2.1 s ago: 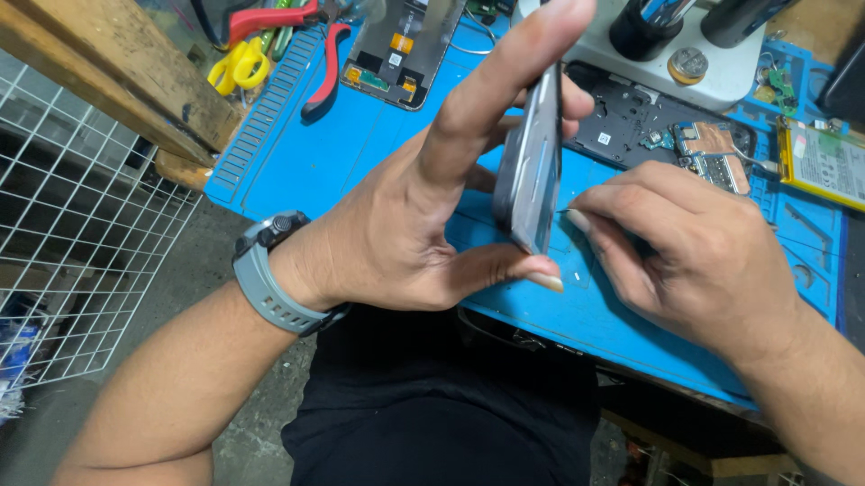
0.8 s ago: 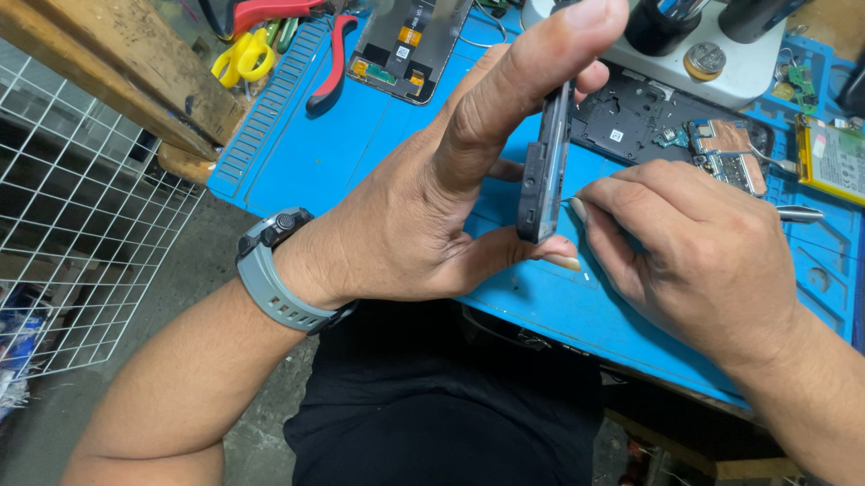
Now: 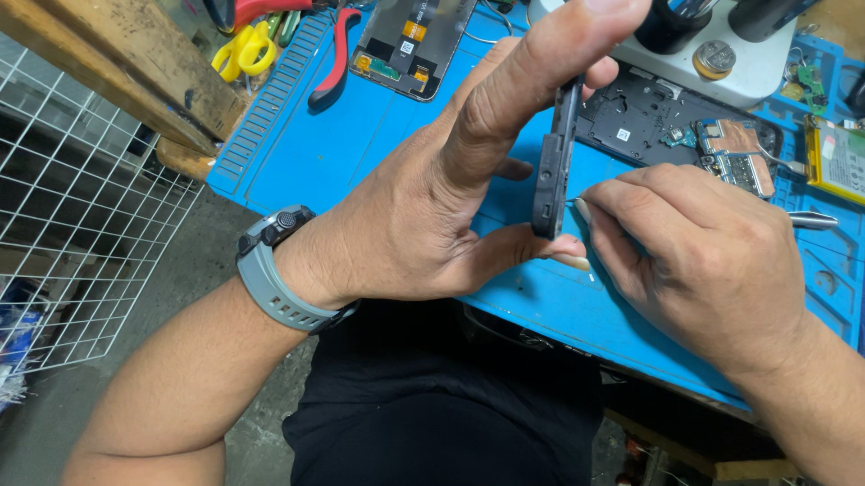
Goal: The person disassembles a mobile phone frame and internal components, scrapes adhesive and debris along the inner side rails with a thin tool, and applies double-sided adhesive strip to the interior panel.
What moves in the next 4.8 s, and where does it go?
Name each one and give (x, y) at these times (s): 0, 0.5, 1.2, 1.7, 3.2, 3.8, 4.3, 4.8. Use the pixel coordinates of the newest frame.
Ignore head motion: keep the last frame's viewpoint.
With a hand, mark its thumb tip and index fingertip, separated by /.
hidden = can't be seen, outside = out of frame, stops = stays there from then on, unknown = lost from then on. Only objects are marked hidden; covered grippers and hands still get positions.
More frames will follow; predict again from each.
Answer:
phone frame: hidden hidden (556, 153) (554, 161) (558, 286) (563, 306) (556, 291) (552, 288)
silver utility knife: (806, 220) (803, 224) (803, 226) hidden (812, 234) (797, 235) (807, 242) (809, 243)
right hand: (586, 215)/(598, 200) (585, 228)/(590, 210) (584, 215)/(597, 199) (589, 222)/(591, 209) (597, 238)/(606, 209) (595, 257)/(598, 224) (591, 221)/(606, 216) (597, 226)/(604, 216)

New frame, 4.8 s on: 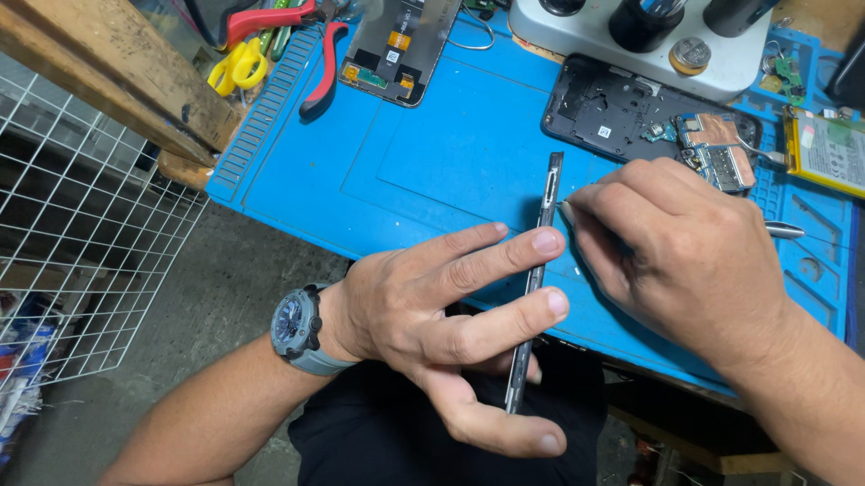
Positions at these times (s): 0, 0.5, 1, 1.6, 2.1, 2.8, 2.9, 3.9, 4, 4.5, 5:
phone frame: (534, 281) (547, 253) (538, 250) (539, 240) (534, 262) (540, 269) (537, 272) (526, 238) (524, 241) (519, 240) (516, 243)
silver utility knife: (778, 229) (780, 192) (779, 200) (776, 199) (787, 245) (783, 396) (774, 438) (781, 235) (776, 229) (780, 242) (781, 267)
left hand: (509, 354)/(543, 429) (526, 344)/(569, 374) (527, 337)/(558, 350) (517, 318)/(546, 340) (524, 359)/(556, 365) (530, 390)/(562, 385) (528, 377)/(559, 382) (515, 352)/(511, 340) (509, 343)/(507, 340) (516, 348)/(508, 339) (513, 362)/(505, 341)
right hand: (580, 221)/(585, 211) (596, 201)/(593, 181) (581, 191)/(591, 181) (580, 195)/(588, 181) (585, 256)/(577, 228) (582, 399)/(565, 368) (577, 438)/(546, 394) (580, 204)/(585, 193) (579, 221)/(574, 205) (586, 210)/(588, 198) (587, 345)/(553, 309)

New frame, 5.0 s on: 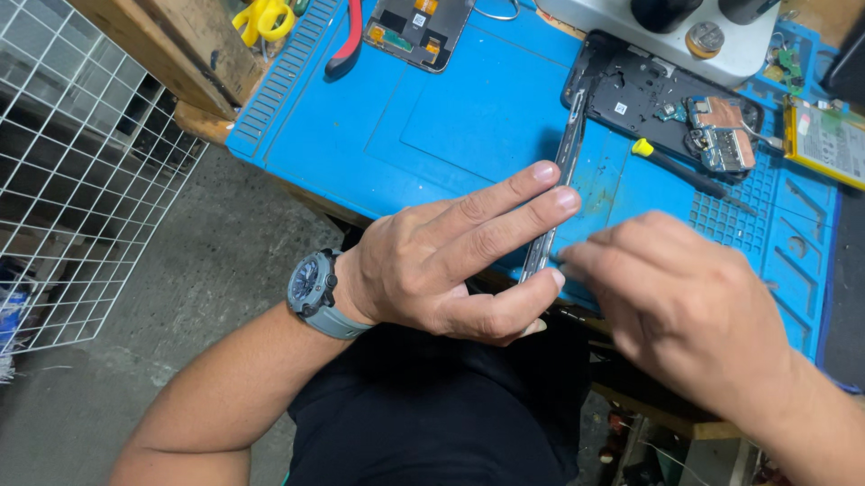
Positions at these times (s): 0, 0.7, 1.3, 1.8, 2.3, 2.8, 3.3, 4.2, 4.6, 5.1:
phone frame: (557, 186) (561, 193) (555, 194) (553, 189) (700, 211) (730, 127) (612, 73) (587, 66) (592, 65) (614, 145)
silver utility knife: (781, 215) (782, 243) (779, 268) (779, 244) (779, 219) (805, 152) (863, 172) (614, 200) (699, 214) (699, 214)
wooden drawer: hidden hidden hidden hidden hidden hidden (557, 308) (557, 308) (557, 308) (557, 330)
left hand: (544, 297)/(545, 271) (541, 299)/(561, 276) (543, 299)/(559, 275) (536, 284)/(554, 271) (572, 352)/(624, 375) (665, 272)/outside (625, 67)/outside (610, 52)/outside (598, 117)/outside (603, 229)/(622, 24)
right hand: (602, 292)/(575, 257) (587, 232)/(592, 214) (587, 269)/(593, 247) (582, 305)/(586, 278) (793, 161)/(823, 28) (660, 183)/outside (659, 157)/(675, 139) (641, 219)/(641, 187) (606, 466)/(636, 444) (451, 371)/(467, 309)

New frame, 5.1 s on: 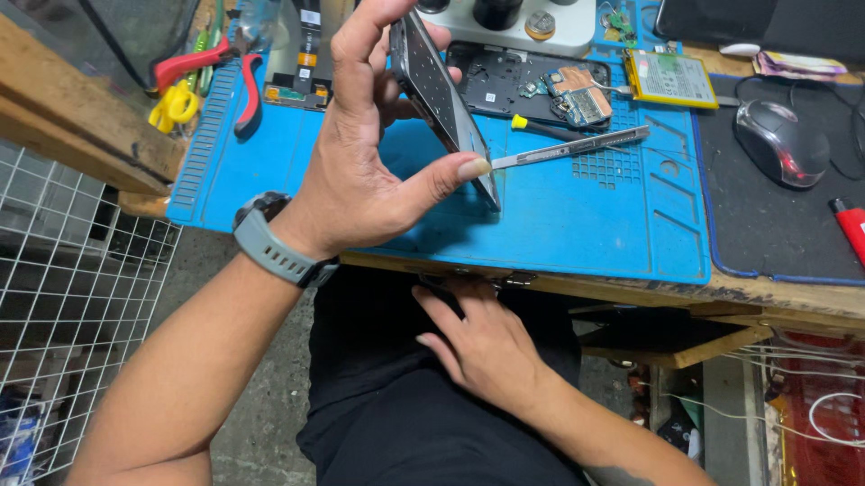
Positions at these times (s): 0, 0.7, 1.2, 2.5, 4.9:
phone frame: (446, 108) (452, 119) (433, 126) (479, 169) (491, 204)
wooden drawer: (500, 281) (464, 330) stops
left hand: (476, 175)/(401, 25) (468, 184)/(403, 69) (460, 198)/(419, 71) (494, 226)/(412, 85) (291, 44)/(279, 22)
right hand: (424, 344)/(421, 286) outside/(437, 480) (755, 485)/outside (692, 411)/(706, 402) (554, 361)/(565, 330)

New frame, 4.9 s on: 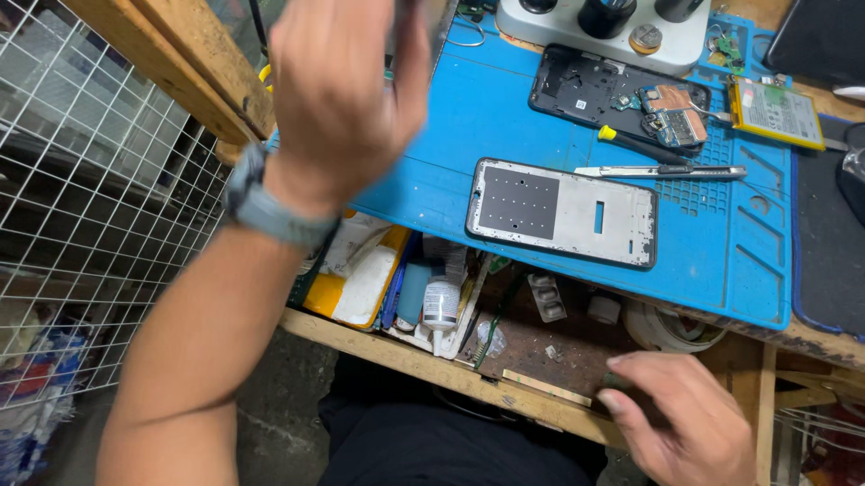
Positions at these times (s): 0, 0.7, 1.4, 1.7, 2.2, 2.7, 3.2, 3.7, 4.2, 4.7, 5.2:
phone frame: (562, 213) (564, 215) (555, 248) (556, 244) (561, 242) (556, 239) stops
green toothbrush: hidden (828, 292) (636, 228) (832, 266) (613, 137) (571, 177) (614, 215) (711, 250) (711, 279) (736, 334) (760, 328)
left hand: (409, 24)/(405, 1) (558, 265)/(556, 146) (554, 294)/(572, 255) (550, 280)/(567, 246) (546, 277)/(572, 247) (547, 283)/(564, 241) (546, 281)/(568, 241) (547, 277)/(567, 242) (548, 272)/(545, 256) (548, 274)/(558, 251) (498, 264)/(536, 152)
right hand: (604, 383)/(621, 354) outside/(830, 310) (640, 227)/(658, 219) (723, 276)/(742, 277) (640, 166)/(658, 164) (589, 184)/(614, 184) (615, 226)/(637, 225) (700, 270)/(714, 268) (727, 303)/(730, 302) (755, 356)/(761, 342) (787, 367)/(801, 354)

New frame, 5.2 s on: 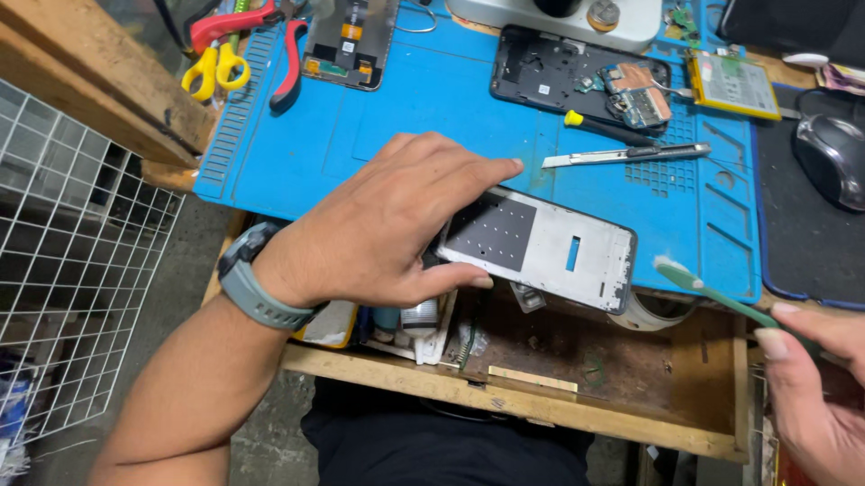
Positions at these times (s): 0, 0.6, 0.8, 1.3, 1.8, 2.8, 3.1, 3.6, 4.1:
phone frame: (538, 247) (558, 219) (553, 216) (550, 220) (546, 219) (545, 222) (545, 223) (541, 221) (548, 221)
green toothbrush: (743, 309) (605, 305) (666, 297) (535, 304) (689, 236) (554, 255) (624, 281) (522, 291) (620, 278)
left hand: (487, 283)/(519, 161) (498, 283)/(505, 180) (496, 275)/(505, 176) (498, 283)/(498, 184) (494, 273)/(491, 167) (505, 278)/(492, 169) (499, 275)/(494, 169) (500, 276)/(486, 166) (510, 273)/(497, 169)
right hand: (772, 347)/(784, 332) (629, 353)/(624, 317) (678, 323)/(675, 295) (596, 331)/(588, 298) (671, 265)/(675, 232) (586, 319)/(575, 286) (640, 316)/(630, 282) (555, 326)/(549, 293) (660, 311)/(640, 272)

